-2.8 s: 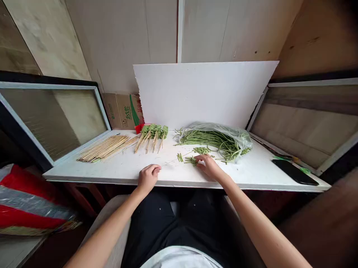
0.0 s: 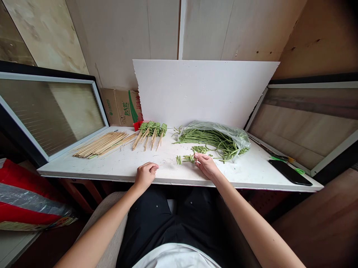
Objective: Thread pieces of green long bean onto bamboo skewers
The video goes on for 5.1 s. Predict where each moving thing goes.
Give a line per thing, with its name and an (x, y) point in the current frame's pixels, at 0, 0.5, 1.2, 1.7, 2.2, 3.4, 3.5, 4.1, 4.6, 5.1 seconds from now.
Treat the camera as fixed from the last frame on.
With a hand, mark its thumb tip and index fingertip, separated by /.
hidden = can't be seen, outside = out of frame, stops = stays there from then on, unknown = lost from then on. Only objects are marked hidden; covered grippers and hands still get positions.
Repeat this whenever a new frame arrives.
green bean piece: (195, 156) (194, 155) (193, 156) (192, 157) (184, 158) (182, 155) (182, 155) (182, 155) (183, 157) (184, 158)
right hand: (196, 154)/(195, 156) (195, 153)/(193, 153) (194, 153)/(193, 155) (193, 154)/(192, 155) (185, 157)/(186, 162) (197, 160)/(193, 157) (197, 160)/(193, 160) (196, 158)/(195, 158) (200, 153)/(199, 151) (199, 153)/(197, 153)

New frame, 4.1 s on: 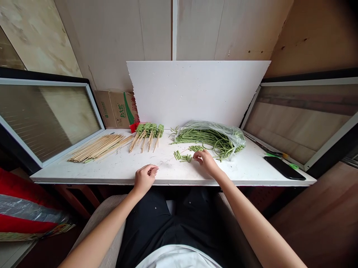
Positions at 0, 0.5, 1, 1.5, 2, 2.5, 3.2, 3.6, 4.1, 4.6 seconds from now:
right hand: (193, 157)/(192, 157) (196, 152)/(195, 150) (195, 153)/(194, 152) (195, 153)/(194, 152) (194, 153)/(194, 152) (195, 151)/(193, 152) (193, 152)/(192, 153) stops

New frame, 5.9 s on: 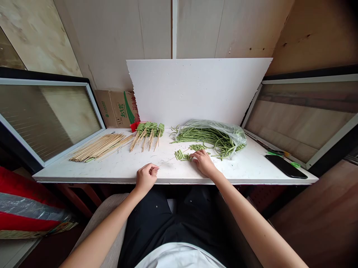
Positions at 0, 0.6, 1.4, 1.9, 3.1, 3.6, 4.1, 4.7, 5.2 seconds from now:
right hand: (195, 159)/(189, 157) (196, 159)/(194, 161) (196, 149)/(192, 153) (196, 150)/(191, 151) (195, 149)/(194, 150) (194, 150)/(193, 151) (194, 151)/(192, 151) (196, 149)/(194, 150) (198, 149)/(196, 150)

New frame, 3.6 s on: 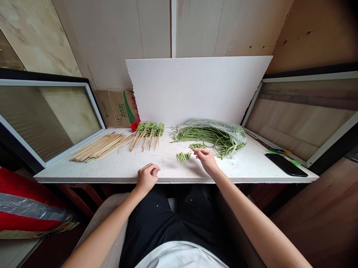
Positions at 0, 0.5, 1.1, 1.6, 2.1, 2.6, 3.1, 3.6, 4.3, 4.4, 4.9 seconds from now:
green bean piece: (194, 152) (194, 152) (196, 151) (197, 150) (196, 152) (194, 152) (187, 154) hidden hidden hidden hidden
left hand: (156, 169)/(159, 171) (156, 168)/(159, 171) (162, 166)/(164, 168) (166, 164)/(168, 167) (164, 165)/(166, 168) (163, 165)/(165, 168) (164, 165)/(167, 168) (163, 164)/(165, 166) (164, 164)/(165, 166) (164, 164)/(166, 166) (166, 165)/(167, 168)
right hand: (194, 150)/(193, 151) (194, 150)/(193, 151) (196, 148)/(195, 149) (198, 148)/(196, 150) (196, 149)/(194, 152) (195, 150)/(194, 153) (187, 152)/(186, 156) (194, 153)/(190, 149) (192, 151)/(192, 152) (196, 151)/(195, 151) (202, 150)/(199, 150)

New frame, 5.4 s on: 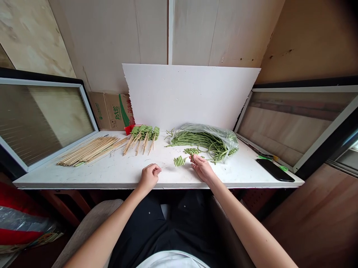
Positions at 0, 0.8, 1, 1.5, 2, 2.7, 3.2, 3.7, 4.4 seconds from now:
green bean piece: (191, 158) (191, 157) (190, 158) (190, 157) (190, 157) (190, 158) (189, 158) (189, 158) (183, 160)
right hand: (194, 156)/(191, 156) (193, 155)/(191, 156) (192, 156)/(191, 156) (193, 155)/(190, 155) (192, 156)/(190, 156) (191, 156)/(189, 158) (190, 156)/(189, 158) (190, 157)/(188, 158) (183, 159)/(183, 161)

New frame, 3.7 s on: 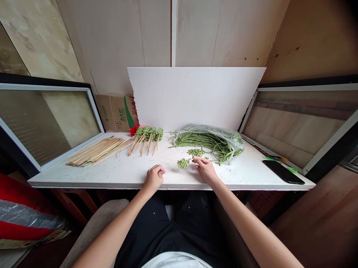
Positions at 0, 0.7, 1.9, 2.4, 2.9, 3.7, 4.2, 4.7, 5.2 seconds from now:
right hand: (194, 158)/(192, 159) (188, 160)/(187, 162) (193, 157)/(192, 157) (197, 157)/(195, 158) stops

